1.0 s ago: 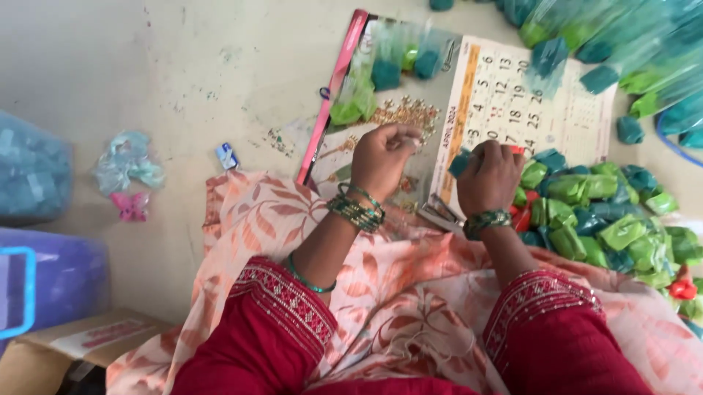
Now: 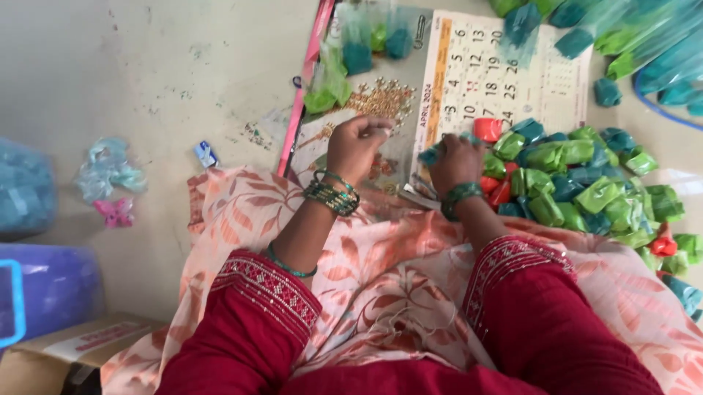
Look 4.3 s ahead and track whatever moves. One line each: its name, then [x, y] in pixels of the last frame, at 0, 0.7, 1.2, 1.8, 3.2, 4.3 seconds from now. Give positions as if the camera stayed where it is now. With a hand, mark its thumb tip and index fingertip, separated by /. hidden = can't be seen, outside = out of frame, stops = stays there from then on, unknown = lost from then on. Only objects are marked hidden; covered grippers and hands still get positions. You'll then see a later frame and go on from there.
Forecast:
teal plastic packet: [432, 156] [431, 148] [441, 154] [436, 179] [420, 166] [420, 167]
left hand: [386, 133]/[390, 127] [386, 138]/[390, 132] [389, 140]/[391, 135] [434, 148]/[436, 168] [422, 144]/[425, 142] [419, 149]/[422, 152]
right hand: [441, 143]/[443, 146] [443, 147]/[444, 144] [451, 153]/[453, 150] [456, 158]/[453, 155] [446, 160]/[439, 137] [442, 155]/[438, 146]

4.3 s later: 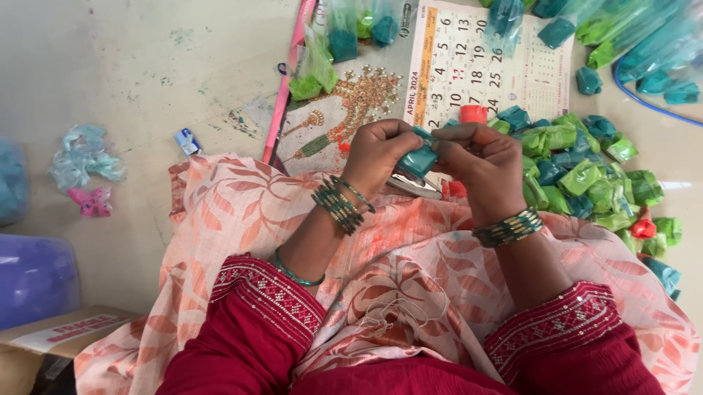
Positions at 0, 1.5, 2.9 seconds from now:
teal plastic packet: [418, 157] [410, 152] [399, 126]
left hand: [417, 138]/[420, 141] [424, 158]/[420, 146] [408, 114]/[412, 110]
right hand: [442, 144]/[438, 134] [432, 163]/[434, 160] [411, 193]/[426, 169]

